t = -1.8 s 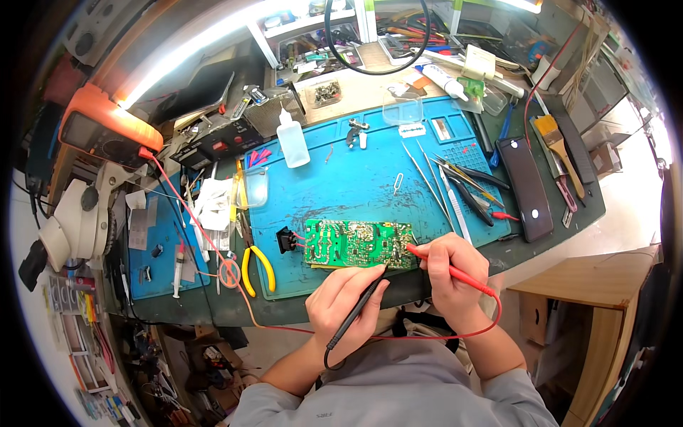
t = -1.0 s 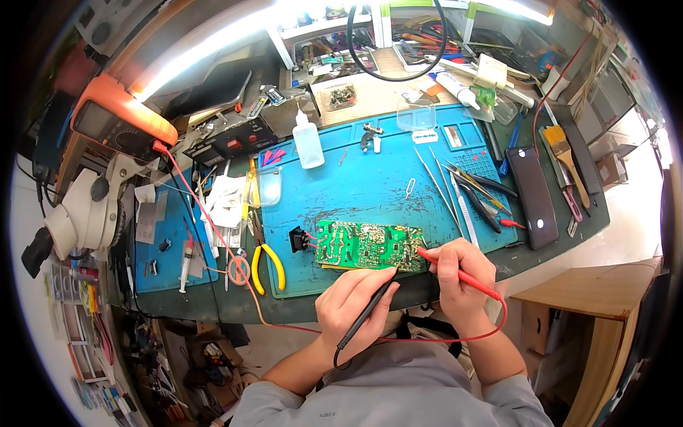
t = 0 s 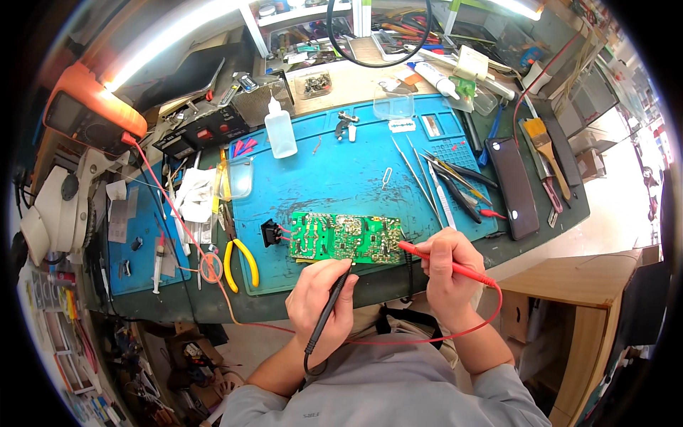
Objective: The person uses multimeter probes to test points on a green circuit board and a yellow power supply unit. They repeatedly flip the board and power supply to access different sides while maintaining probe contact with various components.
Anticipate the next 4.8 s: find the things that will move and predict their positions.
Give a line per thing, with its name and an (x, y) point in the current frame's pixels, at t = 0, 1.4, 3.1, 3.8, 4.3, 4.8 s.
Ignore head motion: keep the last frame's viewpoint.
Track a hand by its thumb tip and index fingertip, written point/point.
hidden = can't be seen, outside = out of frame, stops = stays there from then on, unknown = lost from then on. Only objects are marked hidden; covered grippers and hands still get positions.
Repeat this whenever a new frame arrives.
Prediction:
black multimeter probe: (329, 307) (329, 305) (327, 303) (311, 287) (314, 287) (326, 284)
left hand: (356, 274)/(345, 262) (356, 270)/(349, 258) (356, 269)/(347, 257) (348, 259)/(336, 250) (351, 259)/(343, 247) (354, 258)/(348, 245)

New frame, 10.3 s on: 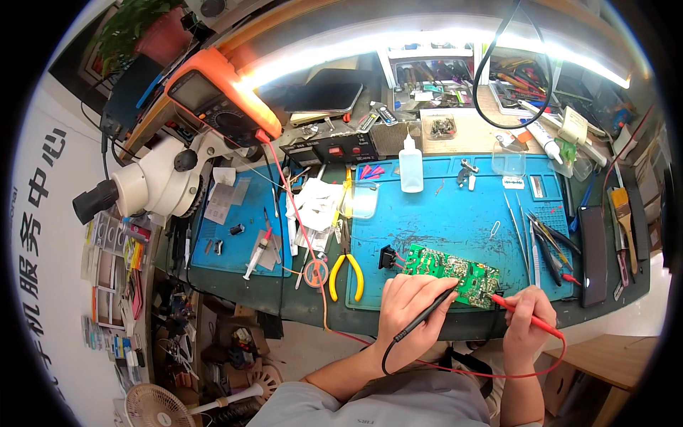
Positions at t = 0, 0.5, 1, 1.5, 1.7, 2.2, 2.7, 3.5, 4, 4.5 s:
right hand: (525, 293)/(510, 306) (516, 292)/(504, 304) (515, 292)/(505, 308) (515, 293)/(506, 309) (514, 293)/(505, 308) (513, 293)/(505, 307) (512, 294)/(504, 306) (518, 295)/(502, 306) (511, 297)/(505, 309) (511, 297)/(504, 309)

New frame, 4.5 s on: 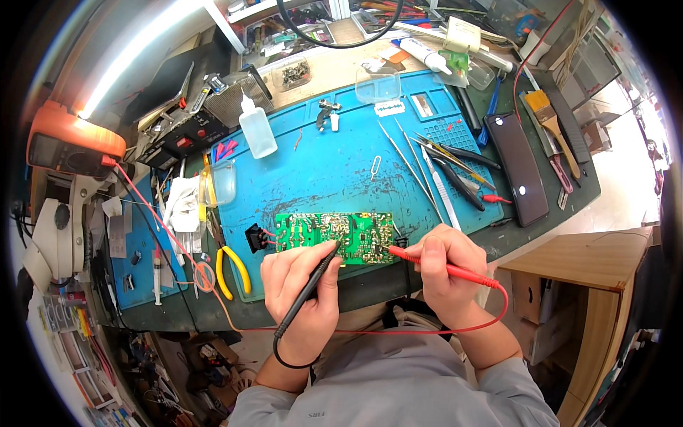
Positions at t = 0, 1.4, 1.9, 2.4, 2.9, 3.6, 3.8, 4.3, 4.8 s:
power supply circuit board: (335, 238) (322, 266) (329, 279) (331, 299) (330, 297) (330, 297) (333, 297) stops
red multimeter probe: (443, 268) (409, 285) (428, 287) (405, 310) (409, 308) (418, 300) (427, 300) stops
black multimeter probe: hidden (264, 308) (247, 310) (257, 331) (265, 328) (269, 319) (273, 316) stops
right hand: (421, 242)/(418, 257) (387, 286)/(378, 275) (394, 289)/(397, 278) (394, 311)/(386, 317) (396, 310)/(387, 315) (379, 323)/(391, 303) (380, 327)/(400, 304) stops

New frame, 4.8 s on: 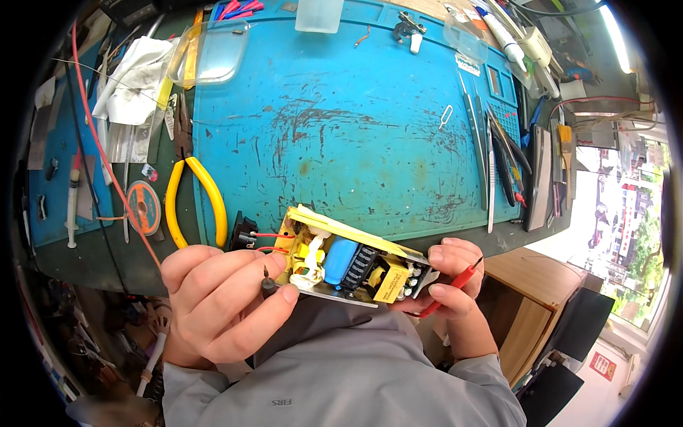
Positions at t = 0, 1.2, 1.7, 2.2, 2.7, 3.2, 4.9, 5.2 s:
black multimeter probe: (269, 286) (261, 290) (262, 290) (267, 296) (276, 300) (272, 300) (258, 291) (259, 289)
left hand: (276, 279)/(294, 290) (275, 289)/(287, 290) (278, 288)/(287, 291) (282, 291)/(288, 298) (290, 295)/(295, 302) (286, 297)/(282, 306) (277, 286)/(286, 294) (277, 285)/(286, 295)

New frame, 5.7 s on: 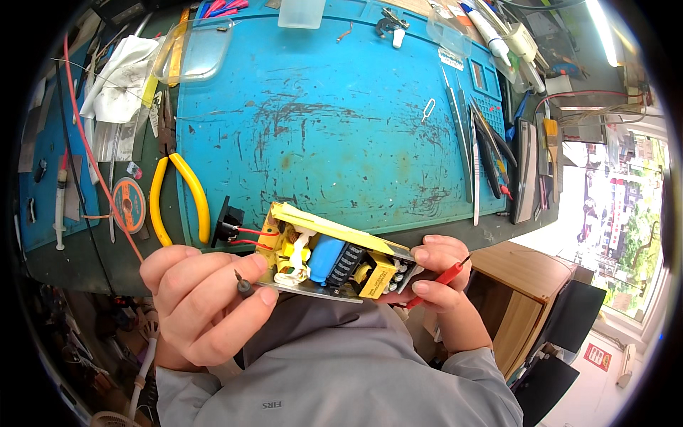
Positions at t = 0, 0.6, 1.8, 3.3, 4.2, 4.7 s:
power supply circuit board: (337, 258) (339, 257) (334, 236) stops
red multimeter probe: (441, 281) (441, 279) (476, 249) (447, 247) stops
black multimeter probe: (244, 287) (247, 285) (241, 292) (216, 326) stops
left hand: (266, 287)/(263, 294) (263, 281)/(268, 289) (267, 275)/(236, 269) (215, 296)/(185, 272) (226, 297)/(185, 263) (225, 293)/(193, 268)
right hand: (372, 292)/(414, 282) (372, 291)/(416, 280) (428, 269)/(452, 227) (429, 222)/(444, 212) (426, 220)/(437, 207) (426, 219)/(437, 208)

